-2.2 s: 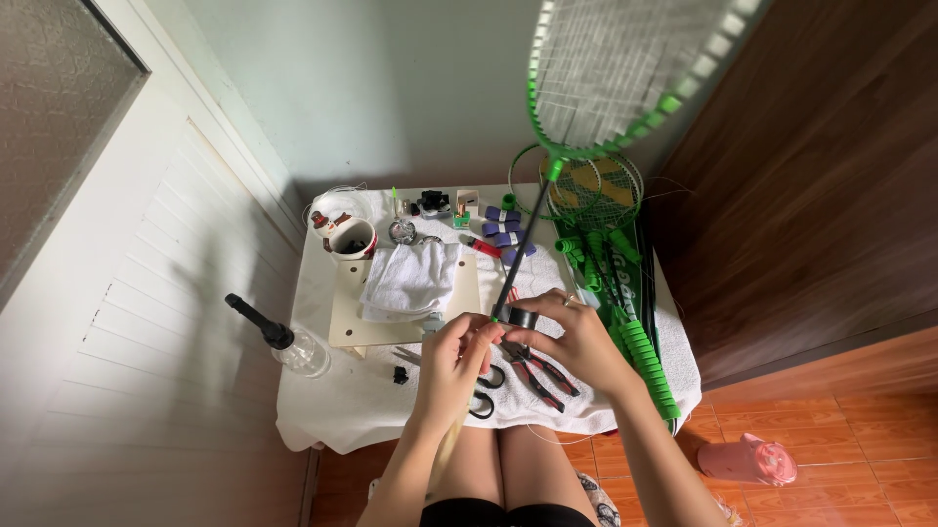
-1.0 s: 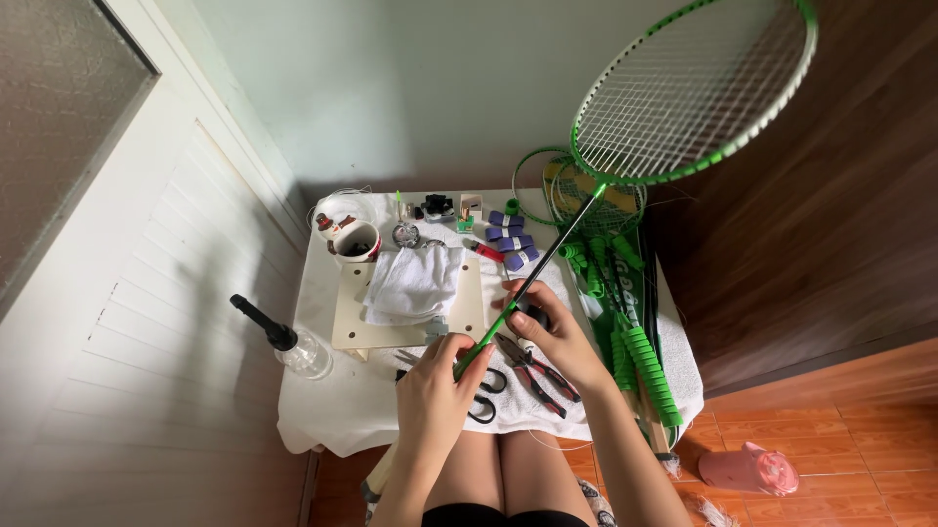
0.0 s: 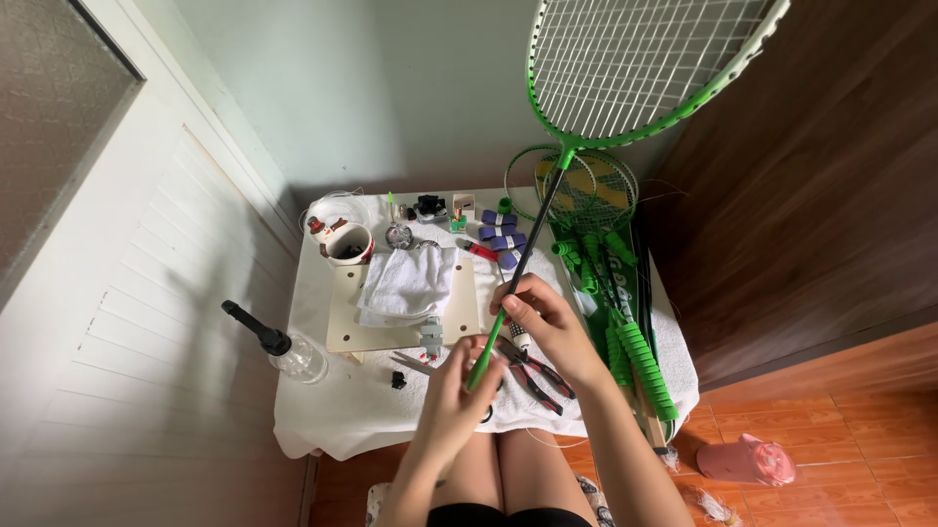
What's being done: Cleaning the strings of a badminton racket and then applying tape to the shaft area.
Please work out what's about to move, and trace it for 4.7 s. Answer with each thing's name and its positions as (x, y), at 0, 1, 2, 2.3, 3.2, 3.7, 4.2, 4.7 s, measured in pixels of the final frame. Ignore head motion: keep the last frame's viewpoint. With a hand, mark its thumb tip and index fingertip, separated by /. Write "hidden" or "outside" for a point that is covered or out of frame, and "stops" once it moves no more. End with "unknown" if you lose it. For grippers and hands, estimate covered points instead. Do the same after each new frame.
green and white badminton racket with bare wooden handle: (550, 198) (561, 184) (523, 194) (528, 195) (523, 196) (548, 187) (544, 172) (519, 184)
left hand: (497, 358)/(506, 356) (493, 365)/(499, 358) (485, 356)/(511, 371) (480, 357)/(505, 370) (493, 357)/(522, 366) (496, 341)/(489, 335) (504, 350)/(512, 353) (494, 347)/(520, 358)
right hand: (511, 305)/(504, 306) (516, 321)/(490, 292) (515, 322)/(490, 310) (520, 324)/(496, 307) (511, 317)/(502, 317) (521, 313)/(511, 288) (523, 311)/(496, 292) (503, 328)/(497, 298)

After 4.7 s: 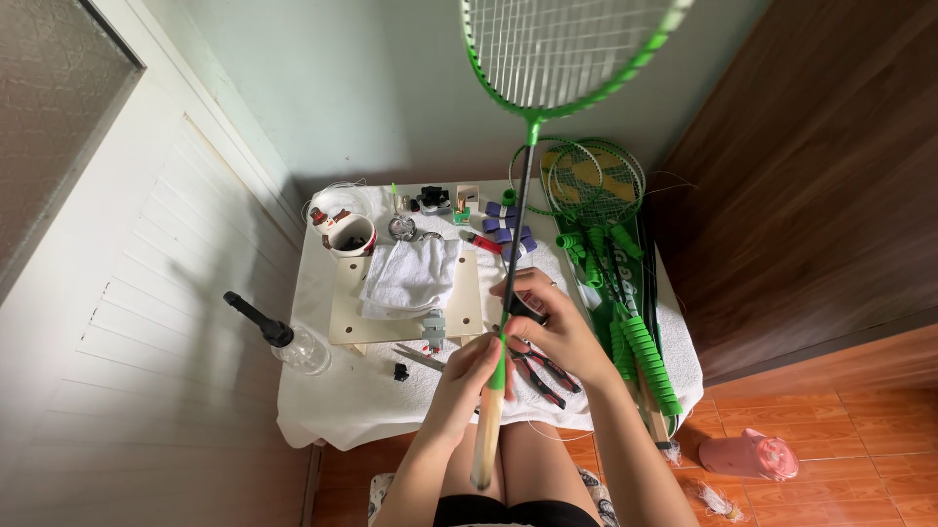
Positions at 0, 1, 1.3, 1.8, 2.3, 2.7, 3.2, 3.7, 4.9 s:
green and white badminton racket with bare wooden handle: (525, 179) (509, 161) (515, 161) (508, 158) (528, 186) (541, 196) (555, 204) (568, 200) (532, 168)
roll of black tape: (526, 309) (516, 310) (529, 309) (525, 310) (514, 331) (521, 332) (510, 310) (525, 323) (532, 316)
left hand: (497, 343)/(522, 355) (483, 335)/(487, 332) (483, 334)/(487, 336) (472, 337)/(486, 352) (481, 340)/(497, 355) (497, 341)/(513, 355) (492, 339)/(479, 346) (489, 344)/(480, 346) (510, 351)/(510, 344)
right hand: (506, 324)/(500, 294) (519, 338)/(535, 310) (519, 330)/(535, 304) (515, 334)/(525, 300) (531, 337)/(523, 263) (521, 267)/(511, 268) (520, 289)/(501, 292) (516, 305)/(505, 301) (516, 321)/(515, 307)

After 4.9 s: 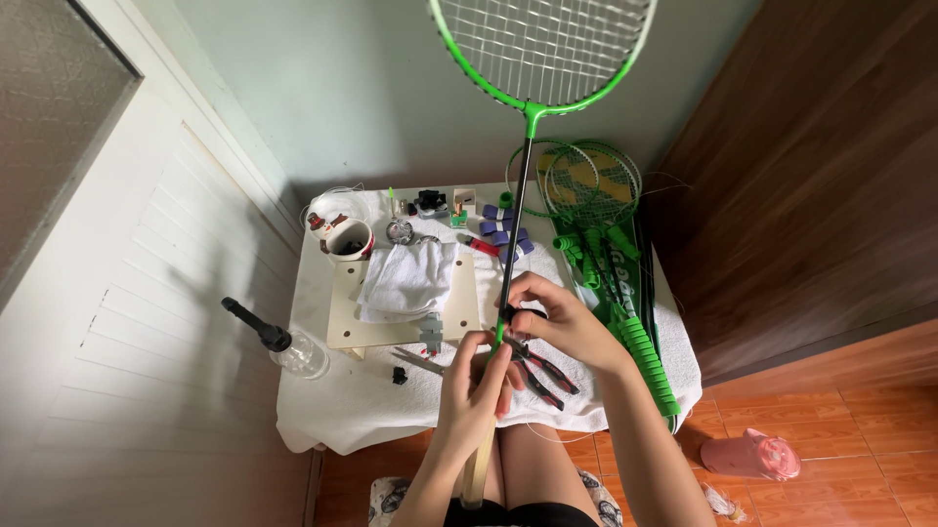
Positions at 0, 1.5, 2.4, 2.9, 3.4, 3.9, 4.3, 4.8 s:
green and white badminton racket with bare wooden handle: (525, 170) (526, 155) (536, 153) (546, 152) (532, 160) (536, 162) (560, 161) (563, 157)
roll of black tape: (528, 316) (517, 297) (521, 302) (517, 313) (513, 315) (514, 324) (530, 322) (522, 318)
left hand: (506, 352)/(506, 345) (482, 334)/(508, 355) (501, 340)/(498, 329) (501, 350)/(512, 343) (486, 348)/(511, 362) (482, 346)/(531, 370) (488, 334)/(518, 357) (483, 333)/(516, 362)
right hand: (512, 321)/(510, 308) (533, 287)/(511, 275) (532, 289)/(510, 270) (516, 308)/(491, 289) (511, 319)/(488, 305) (512, 318)/(500, 313) (526, 311)/(515, 302) (523, 307)/(510, 298)

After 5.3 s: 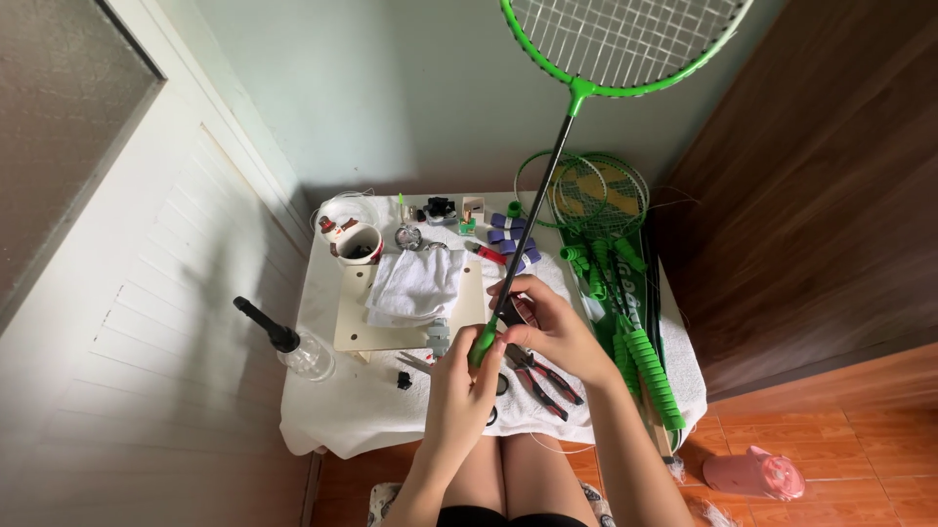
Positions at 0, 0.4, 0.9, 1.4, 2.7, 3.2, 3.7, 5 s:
green and white badminton racket with bare wooden handle: (554, 161) (589, 161) (566, 159) (568, 164) (594, 144) (541, 143) (591, 148) (624, 153)
roll of black tape: (517, 312) (526, 320) (529, 328) (531, 338) (549, 316) (544, 306) (547, 322) (531, 321)
left hand: (503, 344)/(495, 340) (511, 355)/(509, 354) (497, 349)/(528, 378) (493, 349)/(526, 389) (522, 376)/(526, 359) (511, 367)/(568, 369) (524, 368)/(535, 363) (509, 369)/(498, 350)
right hand: (508, 326)/(500, 292) (527, 347)/(504, 300) (542, 330)/(507, 309) (533, 337)/(505, 319) (588, 338)/(529, 299) (557, 325)/(531, 290) (578, 338)/(521, 311) (553, 327)/(515, 304)

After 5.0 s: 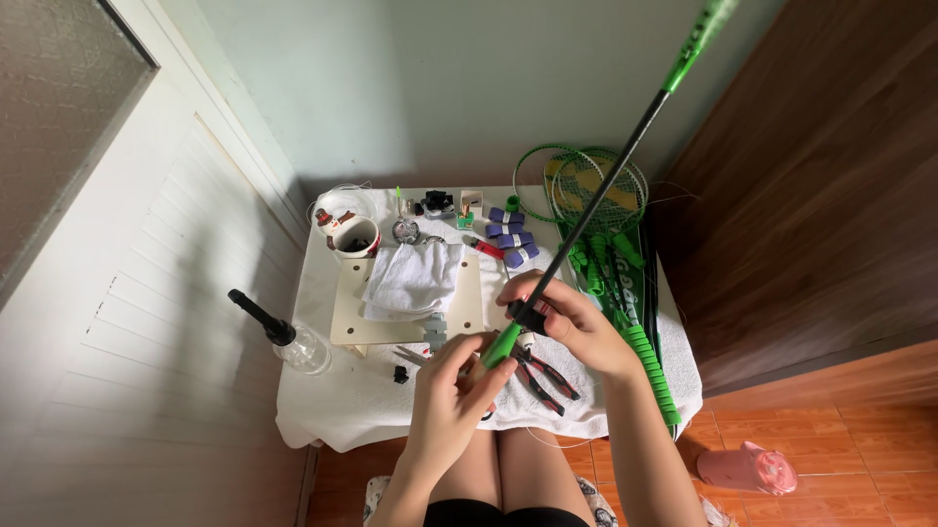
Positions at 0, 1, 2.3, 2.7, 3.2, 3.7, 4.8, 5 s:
green and white badminton racket with bare wooden handle: (627, 149) (632, 156) (549, 137) (552, 153) (569, 176) (549, 167) (516, 178) (514, 185)
roll of black tape: (532, 318) (527, 311) (523, 311) (518, 307) (517, 323) (516, 314) (488, 302) (483, 300)
left hand: (510, 365)/(499, 347) (490, 355)/(541, 399) (493, 361)/(509, 363) (491, 342)/(502, 346) (502, 345)/(499, 357) (481, 342)/(507, 358) (473, 317)/(491, 335) (471, 316)/(487, 333)
right hand: (554, 324)/(516, 301) (549, 335)/(528, 326) (524, 327)/(496, 299) (511, 315)/(494, 292) (525, 309)/(498, 292) (513, 319)/(501, 309) (532, 321)/(528, 313) (514, 377)/(512, 363)

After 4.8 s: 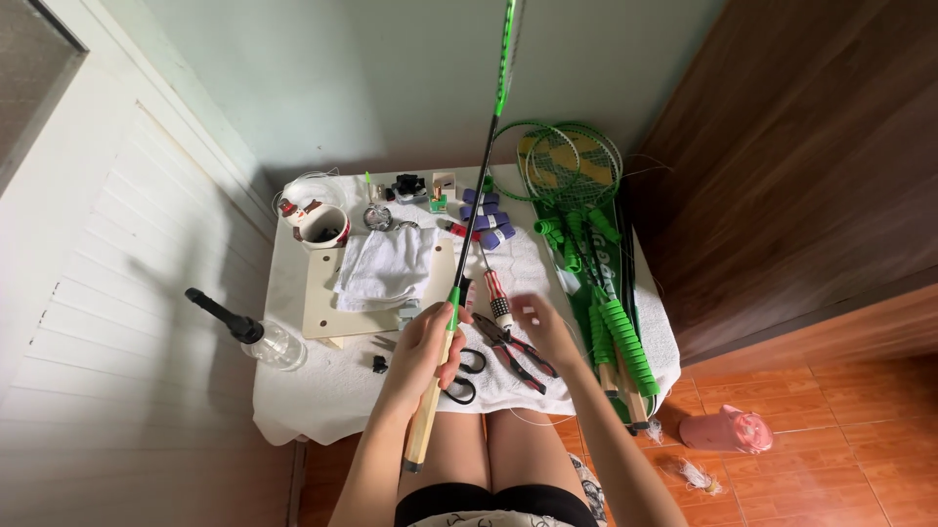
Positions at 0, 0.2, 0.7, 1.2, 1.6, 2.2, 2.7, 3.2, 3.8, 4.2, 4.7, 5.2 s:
green and white badminton racket with bare wooden handle: (485, 161) (484, 169) (491, 176) (503, 187) (493, 186) (485, 182) (486, 182) (489, 184) (492, 188) (492, 188) (493, 194) (490, 200)
black-handled scissors: (456, 372) (456, 372) (453, 377) (549, 411) (492, 386) (475, 362) (477, 355) (479, 361) (479, 355) (478, 355) (480, 353) (486, 357)
left hand: (449, 308)/(468, 325) (447, 306)/(464, 323) (453, 303)/(466, 320) (458, 299)/(467, 324) (457, 299)/(466, 323) (452, 296)/(463, 320) (453, 296)/(464, 320) (461, 293)/(471, 317) stops
right hand: (512, 307)/(507, 299) (497, 363)/(494, 349) (463, 391)/(472, 366) (567, 463)/(551, 472) (524, 399)/(485, 438) (495, 383)/(465, 420) (486, 379)/(460, 410) (484, 384)/(463, 411) (481, 377)/(460, 402) (474, 379)/(458, 402) (476, 376)/(462, 399) (494, 377)/(467, 410)

